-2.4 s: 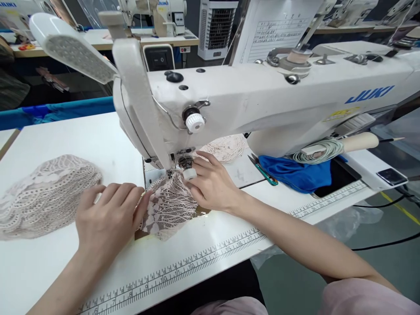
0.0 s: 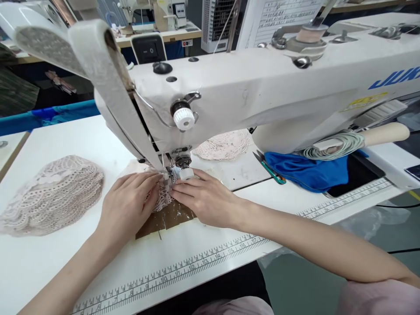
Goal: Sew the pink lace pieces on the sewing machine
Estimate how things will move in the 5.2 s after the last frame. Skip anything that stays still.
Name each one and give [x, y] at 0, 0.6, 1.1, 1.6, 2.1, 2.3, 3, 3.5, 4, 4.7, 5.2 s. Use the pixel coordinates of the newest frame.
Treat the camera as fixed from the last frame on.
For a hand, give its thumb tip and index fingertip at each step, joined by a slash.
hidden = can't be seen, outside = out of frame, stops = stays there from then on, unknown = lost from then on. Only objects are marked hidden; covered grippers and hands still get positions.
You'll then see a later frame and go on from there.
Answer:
pink lace piece: [156, 182] [148, 179] [148, 179] [147, 178] [145, 181] [149, 181] [160, 180] [151, 181] [146, 181] stops
left hand: [158, 189]/[161, 177] [168, 200]/[172, 185] [168, 201]/[173, 185] [168, 206]/[173, 186] [163, 207]/[169, 202] [170, 203]/[169, 187] [170, 181]/[170, 180] [167, 189]/[171, 187] [166, 200]/[174, 188] [166, 198]/[173, 184] [164, 196]/[172, 185]
right hand: [186, 195]/[172, 193] [191, 186]/[176, 184] [188, 188]/[176, 182] [190, 187]/[176, 183] [183, 192]/[172, 190] [176, 185]/[173, 187] [172, 174]/[179, 174] [176, 186]/[175, 188] [181, 193]/[179, 198] [182, 190]/[179, 194] [182, 184]/[178, 190]

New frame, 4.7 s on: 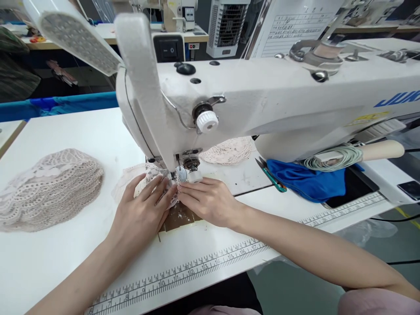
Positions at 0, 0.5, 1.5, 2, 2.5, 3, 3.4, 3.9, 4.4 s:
pink lace piece: [150, 178] [147, 178] [146, 179] [148, 176] [146, 173] [144, 169] [143, 171] [97, 255] outside
left hand: [169, 199]/[176, 185] [166, 197]/[175, 186] [164, 203]/[179, 194] [166, 199]/[175, 188] [167, 196]/[173, 185] [167, 191]/[171, 177] [144, 188]/[146, 183] [96, 243]/[93, 249] outside/[9, 159]
right hand: [185, 191]/[181, 196] [186, 186]/[181, 191] [191, 187]/[178, 188] [190, 187]/[177, 188] [189, 185]/[177, 184] [190, 185]/[178, 183] [191, 187]/[177, 184] [122, 243]/[146, 251] [39, 166]/[45, 160]

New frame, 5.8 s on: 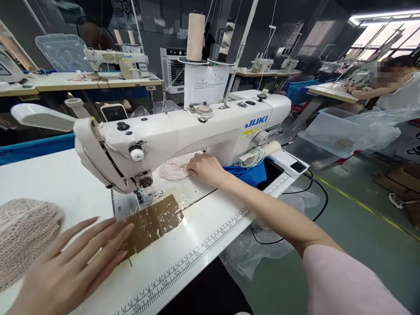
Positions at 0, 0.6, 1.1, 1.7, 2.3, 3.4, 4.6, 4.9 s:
pink lace piece: [178, 167] [167, 230] [159, 232] [135, 284] [142, 291] [143, 258] [138, 265] [144, 261]
left hand: [123, 249]/[139, 230] [159, 231]/[166, 229] unknown
right hand: [191, 168]/[189, 172] [186, 232]/[179, 236] [172, 213]/[181, 214] [149, 268]/[145, 235] [151, 273]/[159, 266] [145, 223]/[141, 223] [146, 238]/[150, 242] [143, 219]/[146, 224]

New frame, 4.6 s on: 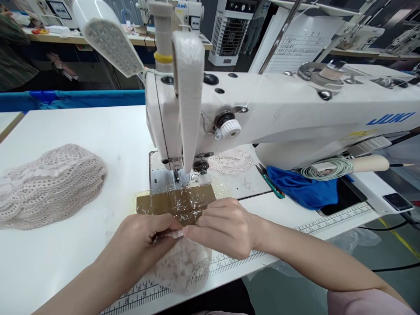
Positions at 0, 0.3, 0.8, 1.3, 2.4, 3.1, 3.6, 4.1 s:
pink lace piece: [180, 258] [178, 246] [184, 227] [181, 216] [182, 210] [175, 202] [183, 192] [182, 184]
left hand: [179, 227]/[179, 236] [175, 210]/[171, 208] [180, 212]/[184, 199] [181, 208]/[184, 190] [179, 203]/[182, 187] [175, 233]/[172, 229] [164, 195]/[174, 202] [176, 186]/[165, 203]
right hand: [190, 229]/[192, 234] [181, 201]/[182, 206] [185, 186]/[185, 187] [187, 192]/[188, 188] [188, 188]/[187, 184] [196, 217]/[196, 214] [197, 197]/[192, 199] [197, 181]/[195, 187]

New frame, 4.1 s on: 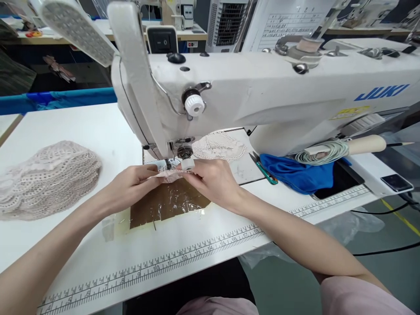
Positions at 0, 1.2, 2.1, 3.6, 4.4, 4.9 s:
pink lace piece: [171, 173] [167, 180] [162, 177] [165, 177] [159, 169] [156, 167]
left hand: [164, 175]/[155, 192] [163, 195]/[173, 184] [149, 191]/[154, 196] [167, 193]/[173, 186] [164, 185]/[171, 176] [166, 194]/[171, 185]
right hand: [184, 169]/[184, 176] [186, 187]/[183, 194] [185, 180]/[181, 186] [186, 184]/[180, 189] [185, 177]/[178, 183] [182, 184]/[174, 183]

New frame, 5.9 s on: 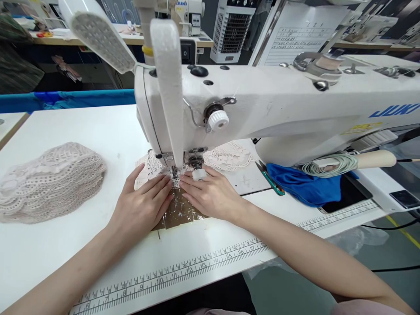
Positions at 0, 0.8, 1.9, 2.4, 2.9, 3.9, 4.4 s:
pink lace piece: [160, 168] [158, 165] [155, 176] [170, 203] [177, 203] [177, 202] [176, 188]
left hand: [171, 194]/[178, 184] [172, 189]/[178, 176] [166, 195]/[166, 182] [162, 192]/[171, 183] [172, 197]/[179, 184] [174, 195]/[178, 183] [178, 224]/[177, 210]
right hand: [185, 191]/[180, 183] [183, 188]/[181, 183] [185, 190]/[179, 185] [186, 196]/[179, 191] [185, 192]/[182, 181] [184, 189]/[182, 179] [183, 215]/[183, 202]

